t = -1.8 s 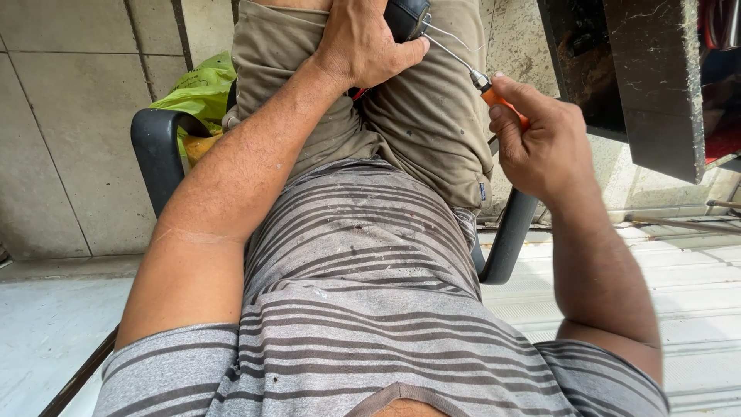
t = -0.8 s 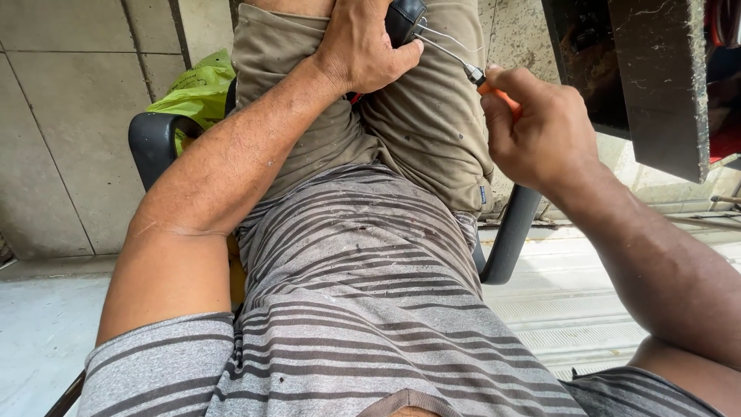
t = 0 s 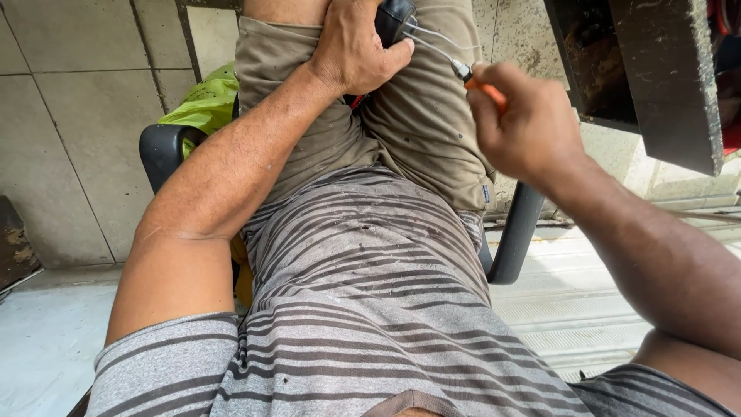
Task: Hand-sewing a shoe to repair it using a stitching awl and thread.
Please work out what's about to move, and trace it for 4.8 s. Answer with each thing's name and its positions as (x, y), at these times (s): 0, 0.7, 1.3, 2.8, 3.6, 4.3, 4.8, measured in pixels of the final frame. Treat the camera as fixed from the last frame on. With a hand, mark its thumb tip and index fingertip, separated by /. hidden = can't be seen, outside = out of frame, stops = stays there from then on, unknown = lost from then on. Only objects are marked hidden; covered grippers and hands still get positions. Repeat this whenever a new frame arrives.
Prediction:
black shoe with red lining: (389, 29) (367, 53) (363, 54) (359, 45) (369, 39) (396, 25) (384, 43)
orange-handled stitching awl: (472, 81) (469, 114) (456, 114) (443, 105) (445, 92) (519, 54) (516, 49)
white sewing thread: (435, 34) (435, 34) (435, 34) (435, 34) (423, 48) (269, 0) (274, 4)
left hand: (409, 43)/(393, 8) (384, 71)/(372, 12) (377, 74)/(372, 11) (370, 64)/(370, 12) (386, 64)/outside (417, 18)/outside unknown
right hand: (472, 93)/(471, 86) (476, 126)/(474, 98) (466, 137)/(451, 112) (450, 122)/(437, 98) (419, 101)/(427, 79) (424, 26)/(466, 30) (431, 23)/(458, 22)

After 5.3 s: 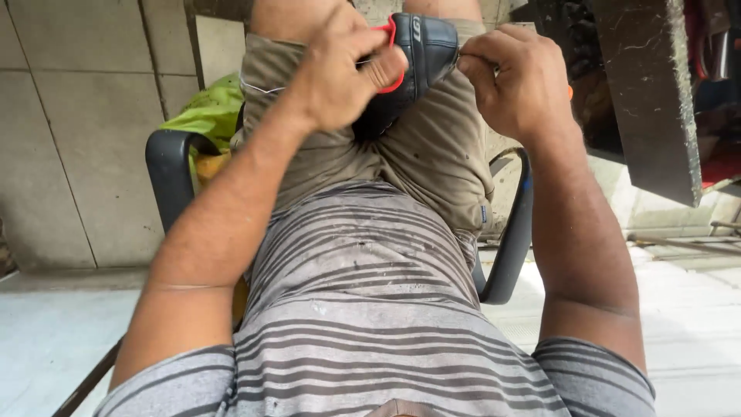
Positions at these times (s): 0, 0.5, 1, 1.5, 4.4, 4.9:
black shoe with red lining: (413, 64) (416, 59) (415, 54) (403, 55) (382, 62) (382, 62)
orange-handled stitching awl: (527, 79) (528, 87) (516, 70) (598, 91) (419, 188) (419, 188)
white sewing thread: (269, 89) (275, 92) (285, 91) (492, 47) (442, 40) (300, 112)
left hand: (401, 45)/(375, 68) (429, 79)/(429, 57) (437, 81)/(413, 61) (430, 71)/(410, 37) (347, 79)/(340, 8) (247, 128)/(239, 163)
right hand: (467, 53)/(469, 58) (462, 47)/(465, 59) (444, 65)/(467, 65) (494, 87)/(547, 84) (433, 86)/outside (377, 45)/(439, 34)

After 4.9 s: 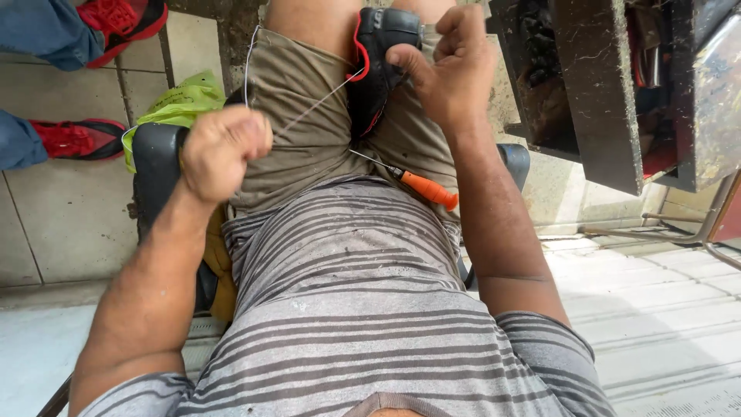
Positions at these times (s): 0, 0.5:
white sewing thread: (313, 107) (319, 78)
dark worn wooden drawer: (597, 95) (632, 144)
left hand: (262, 122)/(251, 157) (249, 147)/(206, 117)
right hand: (386, 45)/(444, 37) (590, 84)/(667, 68)

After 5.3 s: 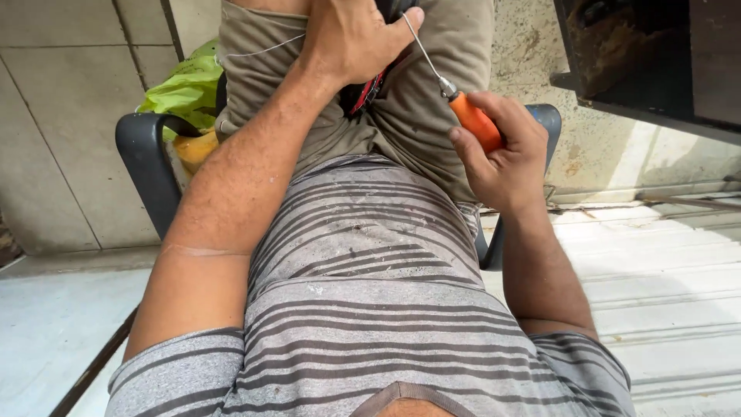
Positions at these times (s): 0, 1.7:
left hand: (419, 14)/(369, 33) (424, 9)/(385, 15)
right hand: (454, 128)/(469, 102) (466, 107)/(459, 79)

